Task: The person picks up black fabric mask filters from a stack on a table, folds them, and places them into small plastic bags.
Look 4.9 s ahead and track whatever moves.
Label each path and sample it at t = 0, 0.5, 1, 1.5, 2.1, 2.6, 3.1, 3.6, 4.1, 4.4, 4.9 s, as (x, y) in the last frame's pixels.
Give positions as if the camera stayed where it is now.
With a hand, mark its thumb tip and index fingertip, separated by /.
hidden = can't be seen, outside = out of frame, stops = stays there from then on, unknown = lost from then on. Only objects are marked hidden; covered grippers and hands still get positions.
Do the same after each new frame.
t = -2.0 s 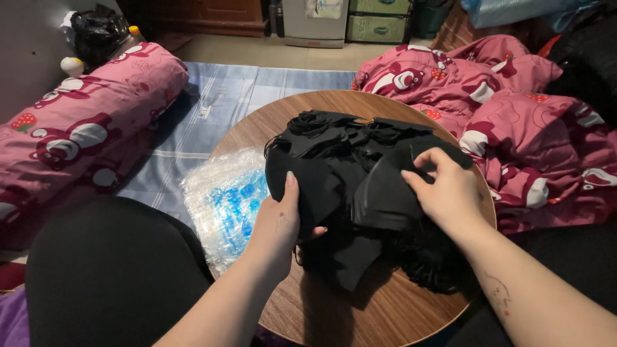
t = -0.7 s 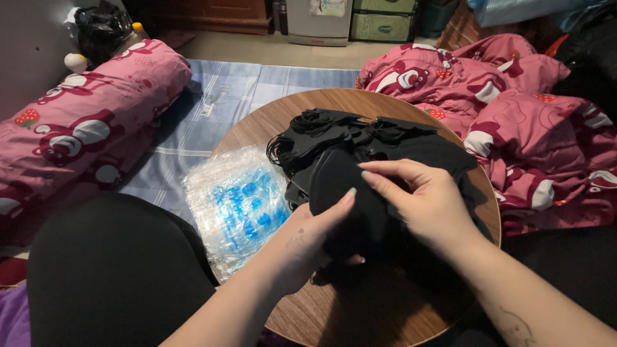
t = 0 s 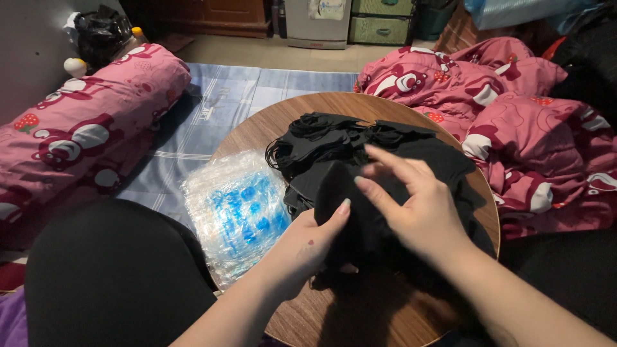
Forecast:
stack of black fabric masks: (344, 214) (341, 216) (323, 200) (323, 198) (325, 201) (337, 210) (349, 217) (348, 218) (344, 208) (345, 203) (346, 204)
black fabric mask: hidden hidden hidden (394, 196) (442, 151) (360, 209) hidden hidden hidden hidden hidden
left hand: (345, 201)/(356, 229) (347, 220)/(353, 241) (304, 169)/(311, 203) (310, 169)/(312, 199) (314, 181)/(332, 194) (338, 187)/(358, 216) (351, 207)/(360, 234) (347, 204)/(359, 237) (346, 226)/(350, 229) (341, 223)/(338, 223) (345, 224)/(342, 215)
right hand: (364, 190)/(370, 151) (343, 220)/(332, 197) (384, 200)/(379, 187) (390, 201)/(416, 166) (478, 140)/(471, 141) (374, 190)/(371, 175) (367, 194)/(359, 183) (366, 195)/(357, 185) (352, 195)/(354, 169) (338, 208)/(346, 177) (338, 210)/(344, 181)

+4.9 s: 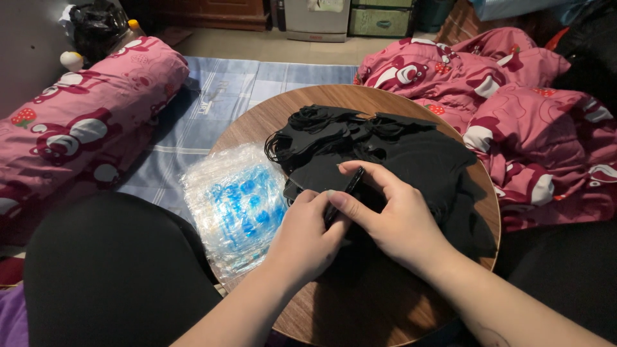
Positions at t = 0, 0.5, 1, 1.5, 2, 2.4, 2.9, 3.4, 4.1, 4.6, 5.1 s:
stack of black fabric masks: (345, 196) (345, 193) (320, 186) (315, 185) (317, 186) (316, 189) (344, 199) (344, 203) (343, 198) (338, 194) (316, 185)
black fabric mask: hidden hidden hidden (391, 190) (423, 146) (373, 170) hidden hidden hidden hidden hidden
left hand: (344, 216)/(341, 208) (342, 211)/(339, 214) (299, 162)/(314, 200) (301, 159)/(310, 193) (302, 156)/(313, 190) (313, 167)/(336, 192) (350, 190)/(358, 213) (353, 194)/(357, 215) (345, 221)/(347, 228) (345, 197)/(344, 234) (295, 151)/(308, 189)
right hand: (337, 202)/(343, 173) (337, 202)/(341, 171) (382, 183)/(385, 168) (387, 200)/(407, 162) (437, 129)/(446, 139) (395, 161)/(396, 144) (364, 180)/(359, 167) (363, 182)/(358, 171) (340, 208)/(329, 170) (352, 202)/(347, 149) (382, 200)/(392, 167)

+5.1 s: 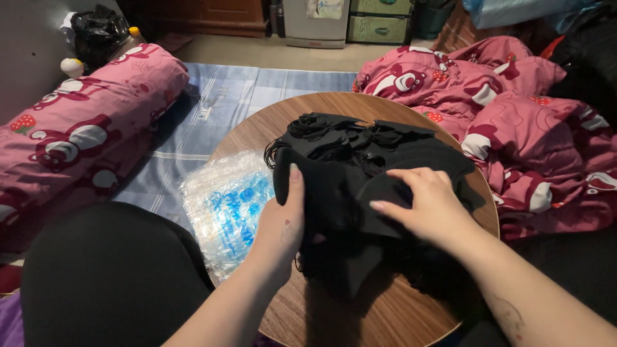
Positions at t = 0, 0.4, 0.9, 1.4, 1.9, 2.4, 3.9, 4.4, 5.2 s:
stack of black fabric masks: (314, 193) (314, 194) (315, 195) (320, 196) (343, 206) (345, 211) (336, 201) (313, 194) (323, 198)
black fabric mask: (386, 200) (386, 200) (387, 195) (393, 165) (354, 207) hidden hidden hidden hidden
left hand: (294, 160)/(307, 197) (297, 161)/(307, 198) (297, 163)/(309, 196) (299, 171)/(335, 186) (346, 196)/(368, 205) (353, 206)/(360, 227) (339, 192)/(340, 230) (298, 159)/(310, 197) (308, 165)/(313, 202)
right hand: (380, 207)/(391, 175) (383, 214)/(404, 174) (396, 182)/(410, 176) (425, 151)/(427, 140) (369, 191)/(366, 175) (366, 194)/(358, 180) (357, 212)/(356, 155) (391, 205)/(408, 173) (389, 210)/(405, 174)

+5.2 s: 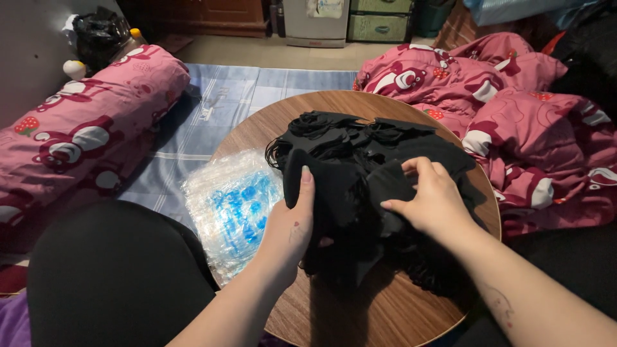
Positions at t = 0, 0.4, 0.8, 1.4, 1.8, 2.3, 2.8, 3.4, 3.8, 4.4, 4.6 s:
stack of black fabric masks: (323, 195) (323, 193) (325, 196) (324, 197) (350, 207) (352, 212) (344, 207) (335, 195) (306, 187) stops
black fabric mask: (393, 193) (390, 193) (418, 148) (372, 195) hidden hidden hidden hidden hidden hidden hidden
left hand: (308, 162)/(314, 199) (306, 165)/(314, 199) (304, 171)/(328, 189) (325, 171)/(358, 197) (359, 204)/(369, 213) (356, 204)/(361, 225) (355, 216)/(358, 235) (326, 175)/(338, 213) (284, 152)/(302, 189) stops
right hand: (390, 206)/(406, 170) (395, 189)/(409, 176) (454, 136)/(452, 133) (382, 178)/(382, 160) (366, 189)/(360, 171) (367, 186)/(360, 175) (339, 211)/(331, 183) (366, 203)/(362, 158) (393, 204)/(416, 174) (391, 207)/(409, 188) (401, 194)/(415, 185)

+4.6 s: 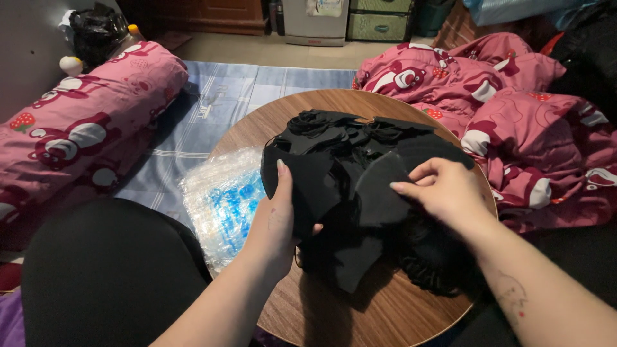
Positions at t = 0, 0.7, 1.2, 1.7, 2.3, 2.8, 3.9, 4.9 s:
stack of black fabric masks: (302, 188) (303, 187) (304, 186) (308, 185) (348, 206) (349, 208) (340, 202) (310, 182)
black fabric mask: (384, 190) (385, 183) (385, 184) (423, 125) (354, 206) hidden hidden hidden
left hand: (281, 148)/(298, 184) (281, 150)/(297, 186) (282, 150)/(296, 185) (282, 162)/(320, 180) (350, 189)/(367, 210) (354, 199)/(364, 215) (348, 207)/(349, 236) (293, 159)/(299, 188)
right hand: (400, 192)/(414, 183) (405, 189)/(416, 169) (403, 190)/(412, 174) (460, 125)/(467, 119) (370, 188)/(361, 171) (369, 188)/(360, 176) (342, 210)/(329, 181) (387, 204)/(410, 171)

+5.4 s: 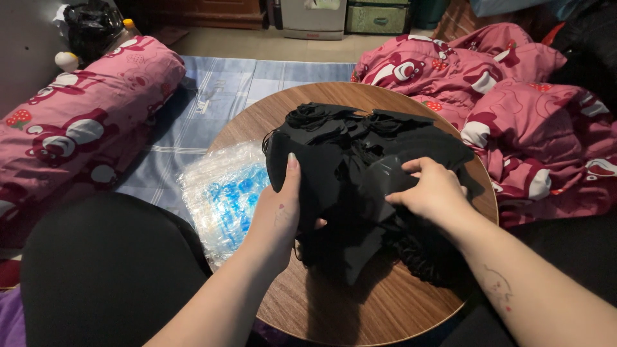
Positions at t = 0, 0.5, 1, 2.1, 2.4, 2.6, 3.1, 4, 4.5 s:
stack of black fabric masks: (308, 176) (307, 177) (322, 189) (348, 202) (347, 200) (341, 193) (342, 197) (331, 185) (344, 200)
black fabric mask: (389, 188) (393, 181) (383, 162) hidden hidden hidden hidden hidden hidden
left hand: (292, 148)/(299, 179) (290, 148)/(300, 180) (317, 165)/(344, 186) (354, 190)/(366, 210) (345, 187)/(359, 211) (335, 178)/(355, 196) (356, 186)/(354, 212) (333, 166)/(333, 202) (350, 183)/(347, 220)
right hand: (389, 200)/(409, 172) (411, 170)/(418, 162) (411, 144)/(411, 131) (368, 184)/(359, 164) (370, 186)/(362, 158) (391, 178)/(388, 139) (366, 170)/(360, 144) (384, 211)/(370, 168) (368, 189)/(354, 167)

